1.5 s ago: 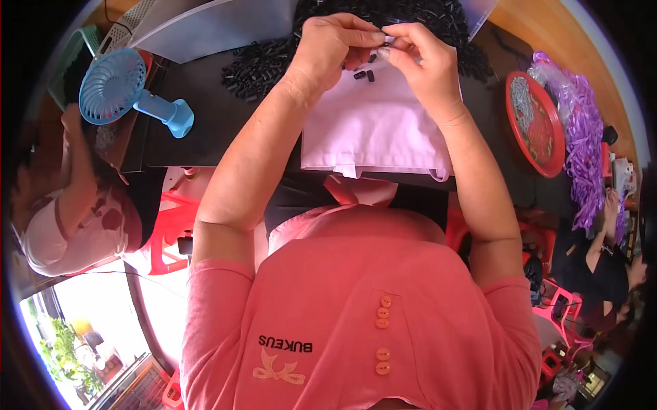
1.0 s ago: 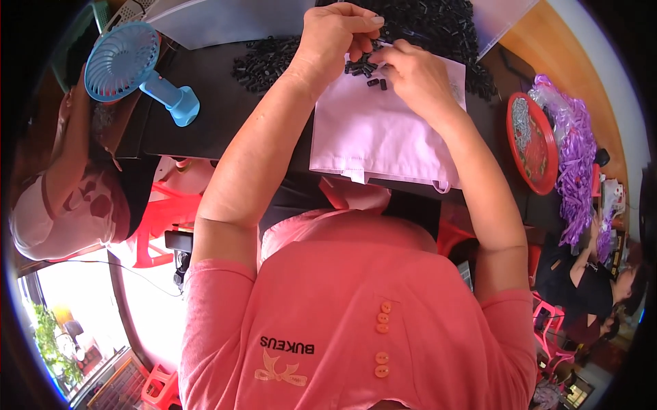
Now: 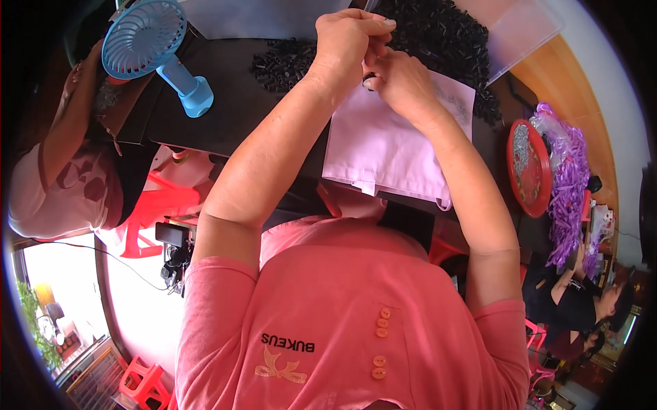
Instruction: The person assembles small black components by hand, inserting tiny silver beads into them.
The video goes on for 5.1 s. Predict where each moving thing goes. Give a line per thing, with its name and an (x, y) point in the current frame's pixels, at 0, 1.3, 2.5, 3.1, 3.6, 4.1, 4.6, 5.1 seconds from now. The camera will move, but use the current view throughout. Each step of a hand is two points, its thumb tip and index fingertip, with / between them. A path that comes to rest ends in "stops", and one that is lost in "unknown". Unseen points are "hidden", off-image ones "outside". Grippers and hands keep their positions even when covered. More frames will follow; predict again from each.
small black plastic component: hidden (418, 60) (419, 68) (415, 66) (421, 68) (424, 68) (428, 68) (424, 72)
small black plastic component: (369, 77) (422, 56) (425, 65) (418, 63) (422, 72) (426, 72) (429, 72) (425, 76)
left hand: (390, 26)/(385, 27) (419, 67)/(415, 65) (416, 71)/(414, 71) (413, 68)/(411, 69) (415, 63)/(417, 70) (424, 66)/(422, 75) (424, 65)/(424, 70) (419, 62)/(422, 71)
right hand: (373, 78)/(369, 73) (428, 61)/(424, 52) (428, 67)/(430, 62) (421, 68)/(421, 63) (415, 75)/(427, 68) stops

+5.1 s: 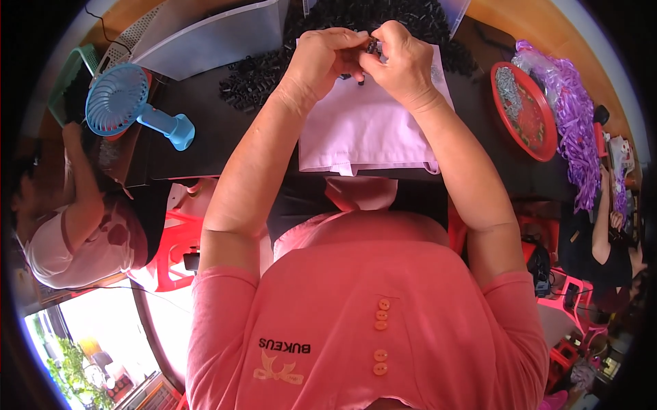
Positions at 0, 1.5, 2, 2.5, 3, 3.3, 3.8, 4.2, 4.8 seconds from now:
small black plastic component: hidden (367, 78) (379, 62) (356, 41) (330, 21) (330, 20) (337, 28) (358, 39) (359, 37)
left hand: (362, 37)/(370, 44) (365, 80)/(360, 75) (379, 66)/(377, 62) (379, 71)/(377, 65) (325, 22)/(329, 20) (328, 24)/(331, 21) (334, 30)/(335, 29) (356, 42)/(356, 40) (360, 42)/(357, 41)
right hand: (365, 49)/(376, 38) (384, 61)/(382, 60) (391, 53)/(387, 52) (381, 59)/(379, 54) (375, 62)/(368, 56) (379, 55)/(371, 53) (365, 51)/(359, 50) (365, 35)/(361, 31) (370, 32)/(362, 28)

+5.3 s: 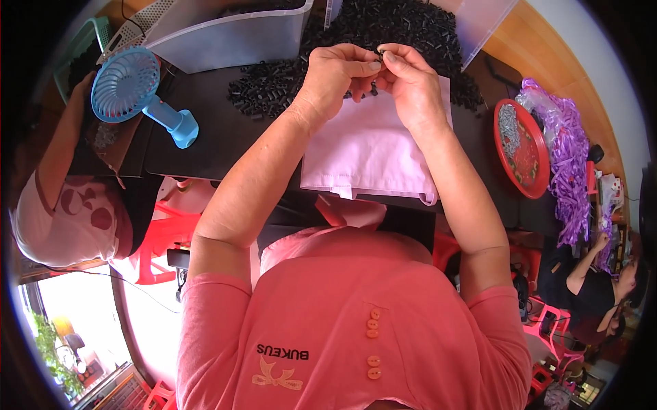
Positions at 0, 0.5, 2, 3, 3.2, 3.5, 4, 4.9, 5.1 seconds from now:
small black plastic component: (378, 60) (374, 62) (372, 69) (375, 69) (372, 72) (369, 71) (379, 74) hidden hidden
small black plastic component: (381, 54) (375, 57) (375, 66) (371, 73) (371, 74) (370, 76) (382, 78) hidden hidden
left hand: (376, 63)/(375, 64) (373, 64)/(374, 66) (370, 75)/(369, 74) (372, 74)/(373, 76) (371, 75)/(371, 77) (365, 72)/(366, 73) (370, 63)/(377, 73) outside (373, 68)/(373, 67)
right hand: (390, 55)/(382, 50) (382, 59)/(374, 54) (379, 71)/(378, 66) (380, 68)/(374, 68) (378, 71)/(374, 68) (365, 83)/(370, 68) (378, 82)/(386, 72) (398, 81)/(392, 75) (396, 83)/(383, 78)

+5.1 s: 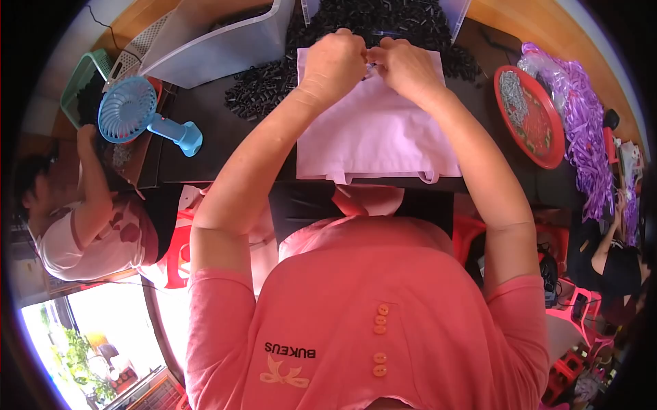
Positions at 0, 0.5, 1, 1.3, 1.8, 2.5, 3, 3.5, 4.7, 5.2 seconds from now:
small black plastic component: hidden (366, 55) (372, 50) (371, 50) (373, 54) (334, 17) (332, 20) (334, 22) (354, 35) (356, 38)
left hand: (358, 54)/(358, 53) (359, 63)/(356, 61) (369, 53)/(370, 50) (370, 56)/(370, 52) (371, 58)/(371, 52) (329, 22)/(328, 21) (332, 24)/(332, 23) (333, 28)/(333, 25) (351, 39)/(354, 36) (355, 43)/(357, 41)
right hand: (386, 65)/(373, 62) (385, 67)/(382, 67) (381, 51)/(379, 50) (381, 50)/(378, 51) (378, 52)/(380, 53) (359, 74)/(353, 68) (345, 75)/(338, 69) (352, 72)/(342, 68) (365, 30)/(357, 24) (362, 34)/(353, 25)

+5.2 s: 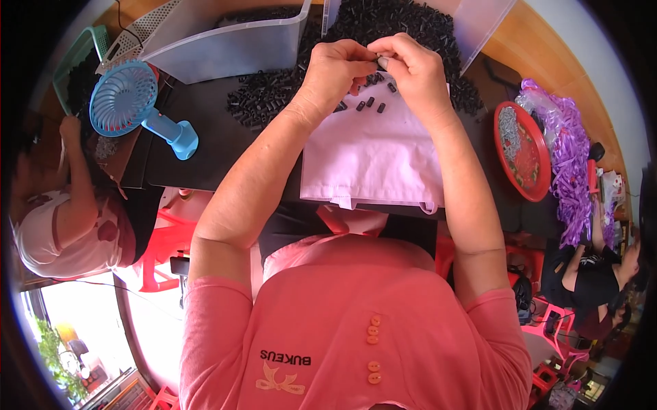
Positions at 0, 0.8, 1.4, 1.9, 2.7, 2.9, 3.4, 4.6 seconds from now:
left hand: (374, 65)/(374, 62) (366, 54)/(373, 62) (329, 12)/(332, 15) (377, 100)/(372, 93) (386, 92)/(386, 88) (384, 90)/(385, 83) stops
right hand: (382, 57)/(376, 46) (373, 66)/(383, 55) (385, 48)/(390, 46) (404, 91)/(397, 87) (411, 79)/(409, 79) (405, 82)/(404, 81) (391, 86)/(394, 82) (398, 80)/(386, 65)

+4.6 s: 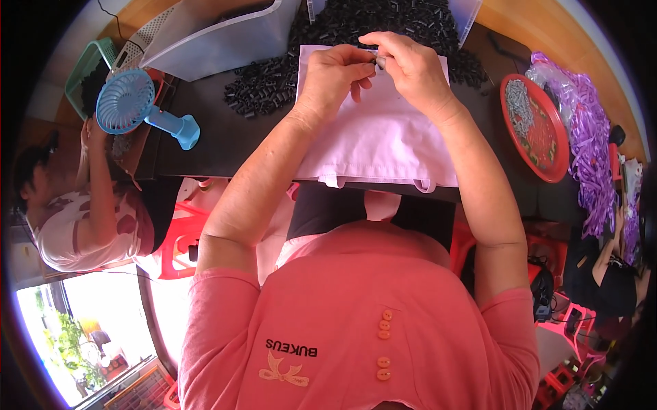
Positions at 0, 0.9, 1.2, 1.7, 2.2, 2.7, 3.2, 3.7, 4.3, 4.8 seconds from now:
small black plastic component: (375, 64) (328, 33) (326, 33) (327, 32) (331, 37) (365, 50) (364, 53) (368, 57) (365, 59) (361, 56)
small black plastic component: hidden hidden hidden hidden hidden (370, 41) (365, 46) (368, 51) (364, 54) (361, 52)
left hand: (370, 65)/(374, 61) (322, 31)/(330, 29) (317, 32)/(328, 29) (319, 33)/(328, 32) (323, 38)/(332, 37) (360, 51)/(364, 52) (361, 54)/(365, 56) (363, 58)/(367, 55) (364, 61)/(361, 58) (355, 57)/(357, 56)
right hand: (385, 54)/(369, 40) (381, 74)/(371, 68) (381, 69)/(366, 59) (373, 57)/(366, 54) (358, 50)/(356, 48) (374, 39)/(368, 34) (370, 45)/(367, 42) (372, 46)/(371, 44) (368, 50)/(371, 50) (358, 70)/(361, 51)

